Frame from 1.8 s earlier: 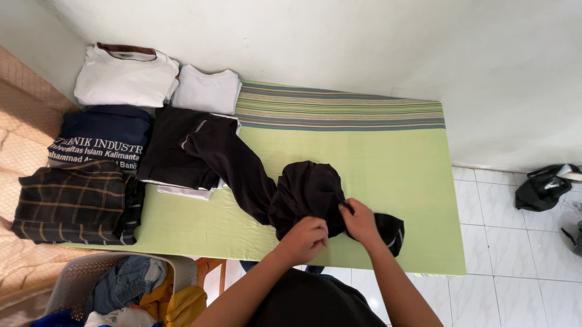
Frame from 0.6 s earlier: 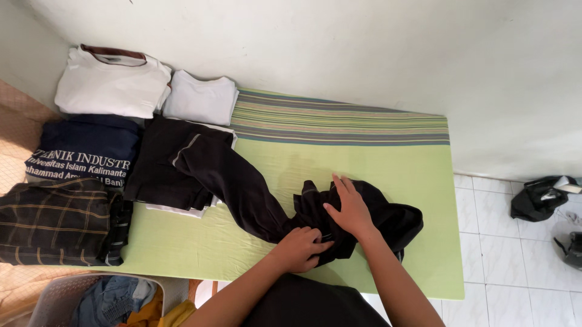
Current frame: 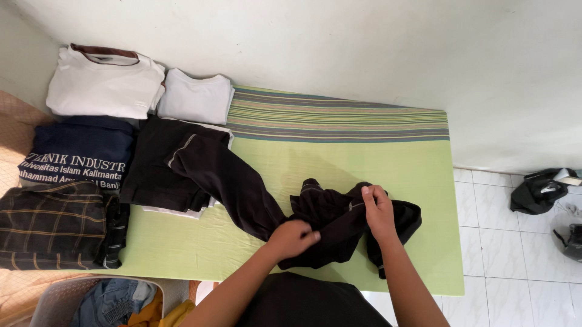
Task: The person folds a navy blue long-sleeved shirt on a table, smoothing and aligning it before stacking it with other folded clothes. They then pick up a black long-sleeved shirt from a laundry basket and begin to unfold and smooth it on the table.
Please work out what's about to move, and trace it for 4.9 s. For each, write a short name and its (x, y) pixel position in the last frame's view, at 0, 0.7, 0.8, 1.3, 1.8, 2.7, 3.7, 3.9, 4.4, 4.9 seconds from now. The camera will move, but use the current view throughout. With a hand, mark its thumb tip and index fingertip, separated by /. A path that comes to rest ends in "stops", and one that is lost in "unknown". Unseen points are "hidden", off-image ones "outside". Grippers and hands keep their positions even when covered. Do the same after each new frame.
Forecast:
black long-sleeved shirt: (335, 223) (360, 217) (353, 208) (340, 217) (311, 196) (304, 165) (306, 184) (294, 178) (303, 182) (305, 193)
left hand: (317, 239)/(310, 237) (328, 239)/(334, 230) (327, 239)/(327, 240) (308, 232)/(311, 222) (277, 196)/(276, 174) (266, 164)/(262, 157) (262, 168)/(257, 169) (270, 168)/(265, 185) (289, 189)/(282, 185) (289, 191)/(288, 184)
right hand: (363, 190)/(366, 198) (331, 212)/(325, 202) (322, 218)/(315, 213) (396, 189)/(391, 189) (358, 209)/(355, 199) (335, 186)/(337, 174) (361, 172)/(364, 167) (319, 190)/(323, 187) (333, 213)/(338, 214) (318, 234)/(320, 228)

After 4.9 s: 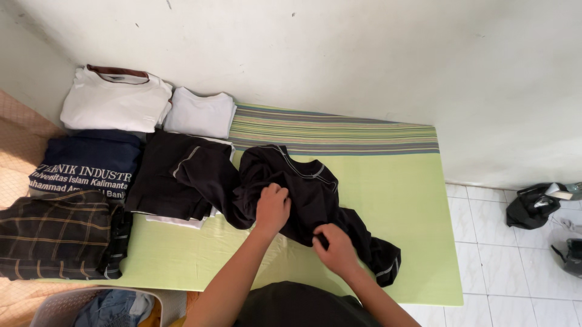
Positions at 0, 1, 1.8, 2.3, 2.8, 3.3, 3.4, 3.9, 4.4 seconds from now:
black long-sleeved shirt: (305, 200) (292, 211) (294, 211) (292, 227) (290, 227) (299, 231) (299, 232) (299, 220) (304, 235)
left hand: (289, 199)/(288, 192) (254, 228)/(234, 219) (260, 235)/(259, 227) (201, 216)/(197, 217) (253, 243)/(247, 229) (236, 246)/(241, 232) (230, 242)/(232, 227) (218, 245)/(221, 242) (243, 244)/(232, 246)
right hand: (319, 240)/(320, 234) (339, 232)/(340, 216) (327, 247)/(341, 226) (356, 230)/(377, 206) (321, 263)/(331, 223) (377, 220)/(370, 207) (391, 216)/(388, 205) (434, 213)/(425, 205) (379, 242)/(377, 242)

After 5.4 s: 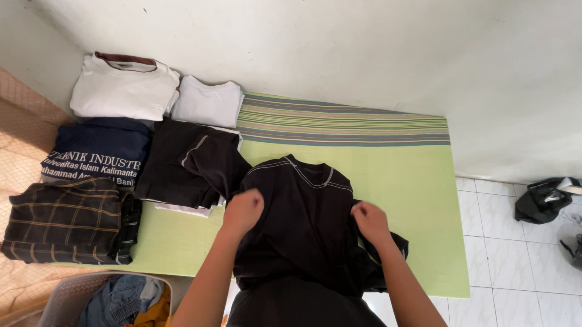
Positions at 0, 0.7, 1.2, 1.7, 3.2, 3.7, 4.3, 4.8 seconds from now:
black long-sleeved shirt: (300, 223) (318, 207) (322, 204) (320, 203) (355, 206) (350, 208) (370, 203) (373, 205)
left hand: (260, 201)/(260, 201) (248, 147)/(246, 141) (246, 146)/(243, 140) (243, 150)/(235, 148) (231, 170)/(231, 181) (269, 222)/(262, 213) (287, 245)/(288, 232) (313, 273)/(298, 248)
right hand: (353, 207)/(353, 210) (406, 164)/(411, 164) (420, 145)/(423, 144) (410, 151)/(419, 142) (478, 214)/(481, 207) (335, 245)/(341, 258) (361, 218)/(349, 214) (360, 211)/(350, 208)

